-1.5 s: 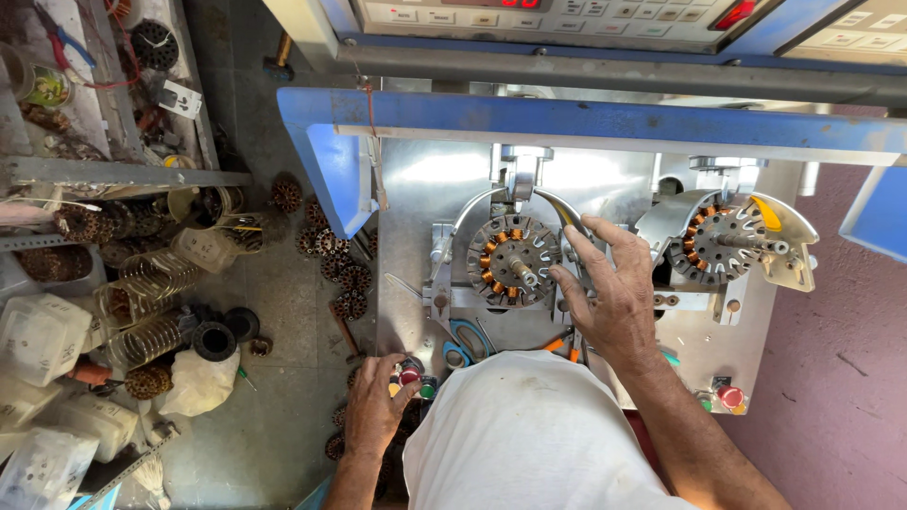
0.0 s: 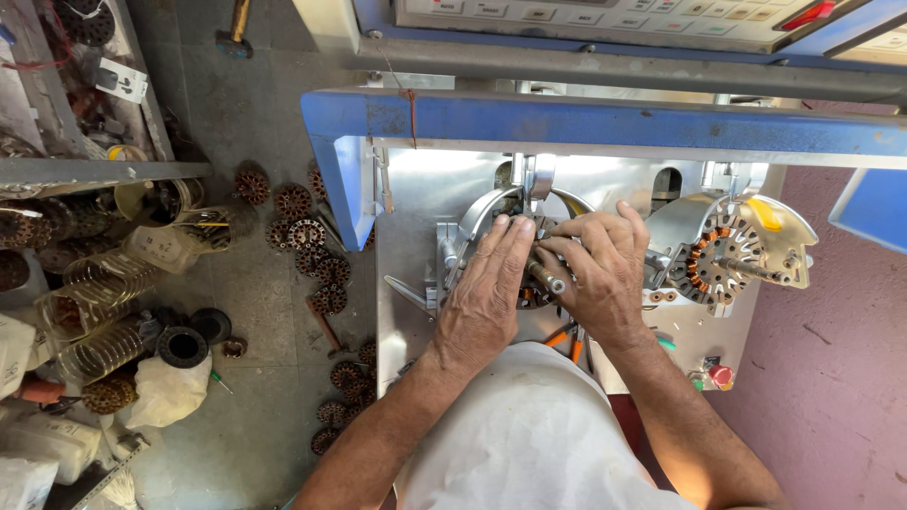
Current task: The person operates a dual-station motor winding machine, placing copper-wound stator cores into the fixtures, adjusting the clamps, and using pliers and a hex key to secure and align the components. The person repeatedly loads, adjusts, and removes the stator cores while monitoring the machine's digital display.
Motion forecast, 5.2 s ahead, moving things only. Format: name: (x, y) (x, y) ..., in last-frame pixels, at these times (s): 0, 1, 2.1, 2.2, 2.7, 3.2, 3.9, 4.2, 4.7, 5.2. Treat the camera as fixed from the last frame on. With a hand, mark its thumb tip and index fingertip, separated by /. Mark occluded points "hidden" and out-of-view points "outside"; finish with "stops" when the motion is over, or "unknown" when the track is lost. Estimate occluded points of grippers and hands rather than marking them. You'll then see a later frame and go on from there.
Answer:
copper-wound stator core with shaft: (524, 264) (525, 259) (541, 251) stops
left hand: (502, 272)/(525, 226) (500, 274)/(528, 228) (422, 350)/(387, 324) (420, 348)/(387, 324) (426, 338)/(384, 313) (430, 337)/(386, 313) (432, 339)/(389, 315) (453, 355)/(414, 333) (554, 349)/(543, 332) (571, 346)/(567, 329)
right hand: (541, 253)/(547, 242) (535, 245)/(546, 249) (625, 338)/(638, 327) (639, 345)/(651, 336) (663, 371)/(672, 363) (660, 361)/(670, 351) (650, 354)/(659, 342) (695, 353)/(746, 325) (688, 350)/(724, 319) (768, 326)/(814, 295)

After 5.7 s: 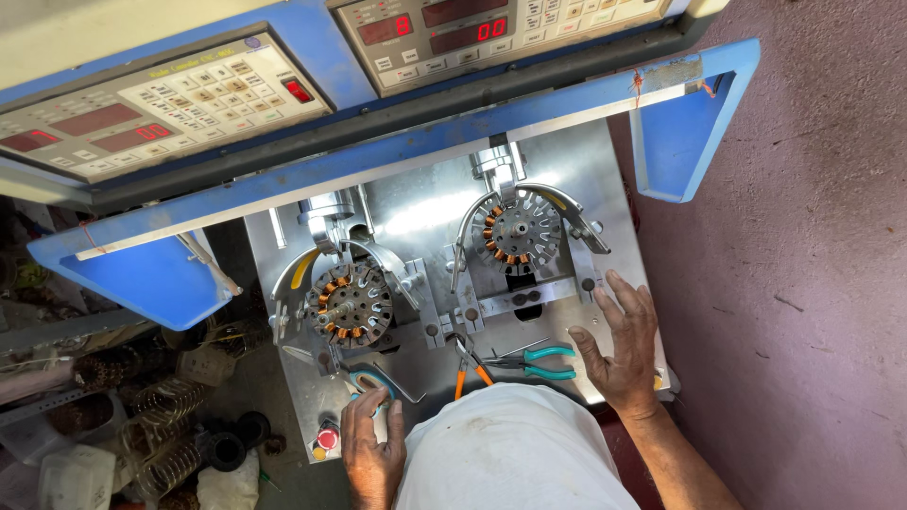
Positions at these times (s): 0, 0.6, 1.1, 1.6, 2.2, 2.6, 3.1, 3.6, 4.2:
copper-wound stator core with shaft: (353, 305) (353, 305) (353, 305) (339, 323) stops
left hand: (397, 404)/(382, 390) (341, 407)/(327, 393) (310, 391)/(292, 366) (313, 360)/(286, 321) (320, 347)/(290, 304) stops
right hand: (568, 334)/(594, 293) (443, 329)/(438, 312) (351, 296)/(345, 287) (351, 307)/(337, 295) (348, 308)/(344, 302) (343, 303)/(355, 299) (352, 312)/(339, 297) (349, 308)/(346, 297) (352, 304)/(350, 298)

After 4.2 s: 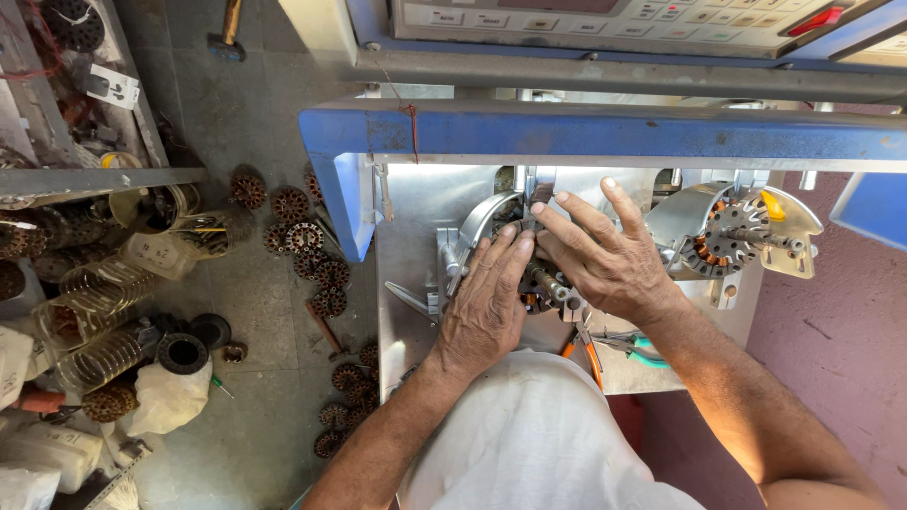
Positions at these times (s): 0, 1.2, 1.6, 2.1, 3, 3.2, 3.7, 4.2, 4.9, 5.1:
right hand: (550, 249)/(545, 240) (549, 246)/(569, 249) (541, 252)/(551, 240) (539, 246)/(556, 244) (549, 255)/(541, 243) (553, 253)/(541, 241) (540, 258)/(531, 238) (552, 242)/(556, 226) (545, 259)/(546, 247) (547, 261)/(543, 244)

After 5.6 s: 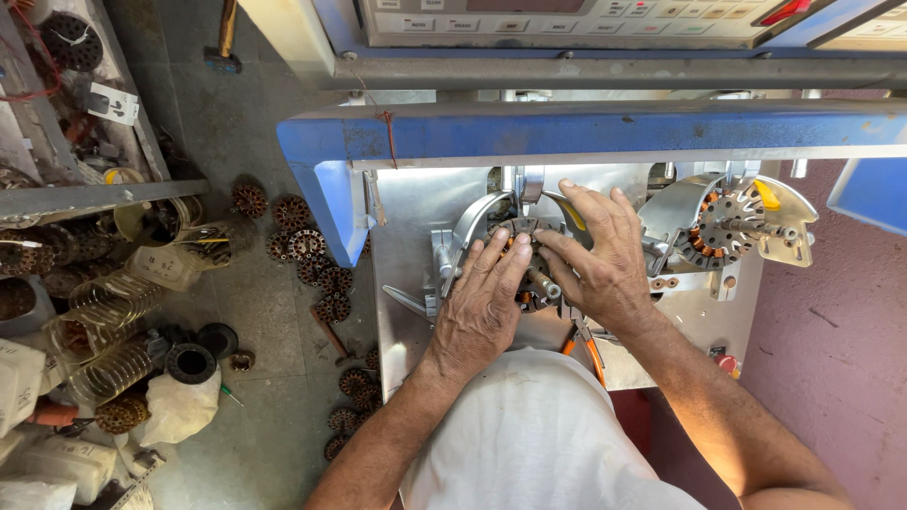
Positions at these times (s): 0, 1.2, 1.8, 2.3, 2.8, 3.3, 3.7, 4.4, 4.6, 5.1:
thin metal hex key: hidden (652, 337) (630, 320) (642, 310) (600, 291) hidden hidden (652, 217) (620, 216) (555, 215)
left hand: (507, 291)/(525, 248) (509, 270)/(557, 249) (502, 271)/(554, 253) (511, 266)/(536, 260) (516, 268)/(534, 256) (520, 269)/(531, 258) (516, 267)/(529, 258) (500, 285)/(527, 265) (483, 313)/(507, 295) (490, 335)/(494, 321)
right hand: (541, 256)/(539, 237) (528, 358)/(528, 344) (652, 329)/(646, 311) (647, 330)/(650, 311) (572, 270)/(581, 265) (550, 263)/(552, 254) (547, 248)/(547, 242) (630, 212)/(626, 203) (586, 203)/(559, 187) (523, 214)/(530, 211)

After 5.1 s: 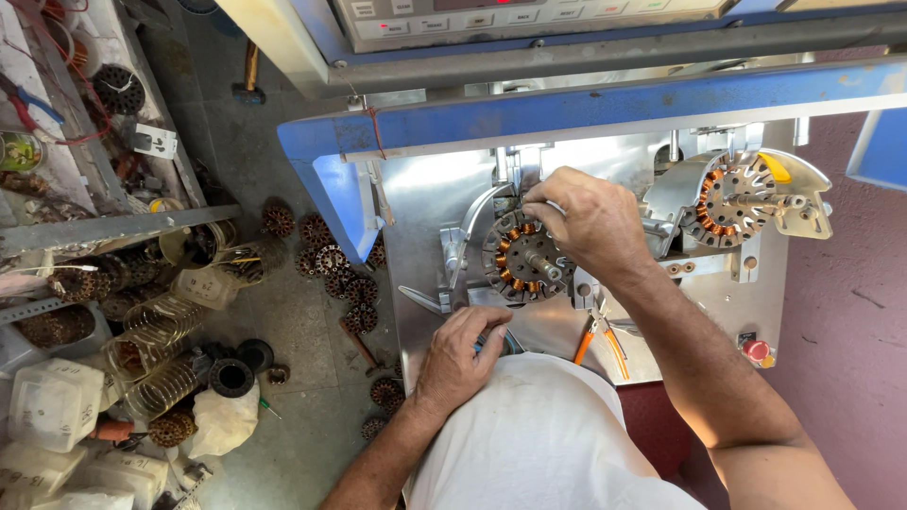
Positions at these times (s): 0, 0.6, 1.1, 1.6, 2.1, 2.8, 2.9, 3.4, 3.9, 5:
thin metal hex key: (554, 207) hidden hidden (602, 247) (638, 299) (647, 300) (644, 296) (639, 287) (632, 286) hidden
left hand: (500, 330)/(504, 316) (494, 327)/(499, 314) (493, 325)/(496, 310) (443, 366)/(420, 357) (454, 386)/(435, 371) (461, 401)/(435, 360) (463, 403)/(434, 361) (459, 392)/(425, 354) (452, 389)/(429, 355) (471, 368)/(450, 340)
right hand: (524, 208)/(531, 206) (541, 240)/(545, 232) (547, 244)/(550, 229) (596, 262)/(599, 239) (633, 313)/(633, 296) (641, 313)/(642, 297) (641, 311)/(642, 295) (638, 301)/(638, 285) (634, 301)/(634, 285) (551, 343)/(534, 327)

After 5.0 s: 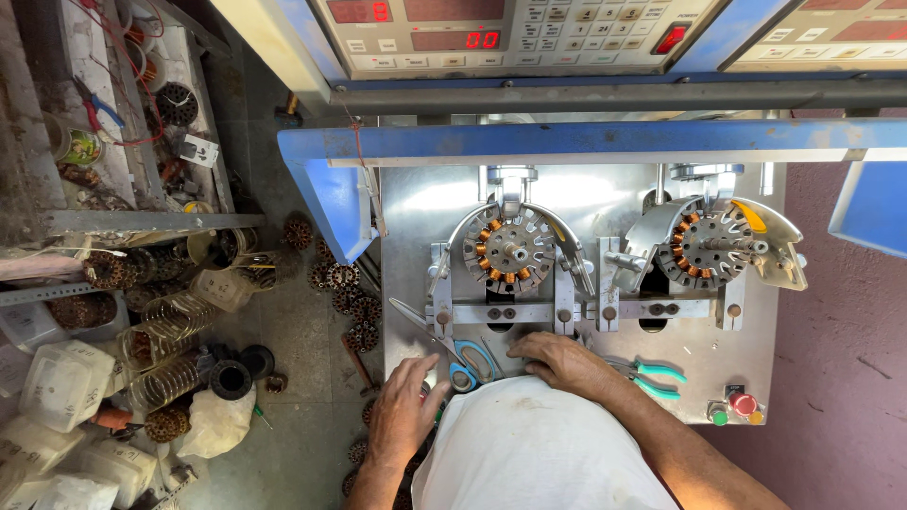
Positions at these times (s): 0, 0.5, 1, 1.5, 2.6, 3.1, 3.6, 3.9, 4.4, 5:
left hand: (447, 388)/(430, 359) (541, 296)/(455, 240) (551, 276)/(462, 240) (551, 282)/(465, 234) (492, 341)/(482, 323) unknown
right hand: (526, 371)/(512, 354) (559, 167)/(562, 148) (497, 148)/(497, 146) (543, 180)/(532, 205) (660, 275)/(655, 252) (796, 413)/(796, 384) outside (655, 409)/(658, 389) (578, 352)/(577, 333) (561, 344)/(560, 326)

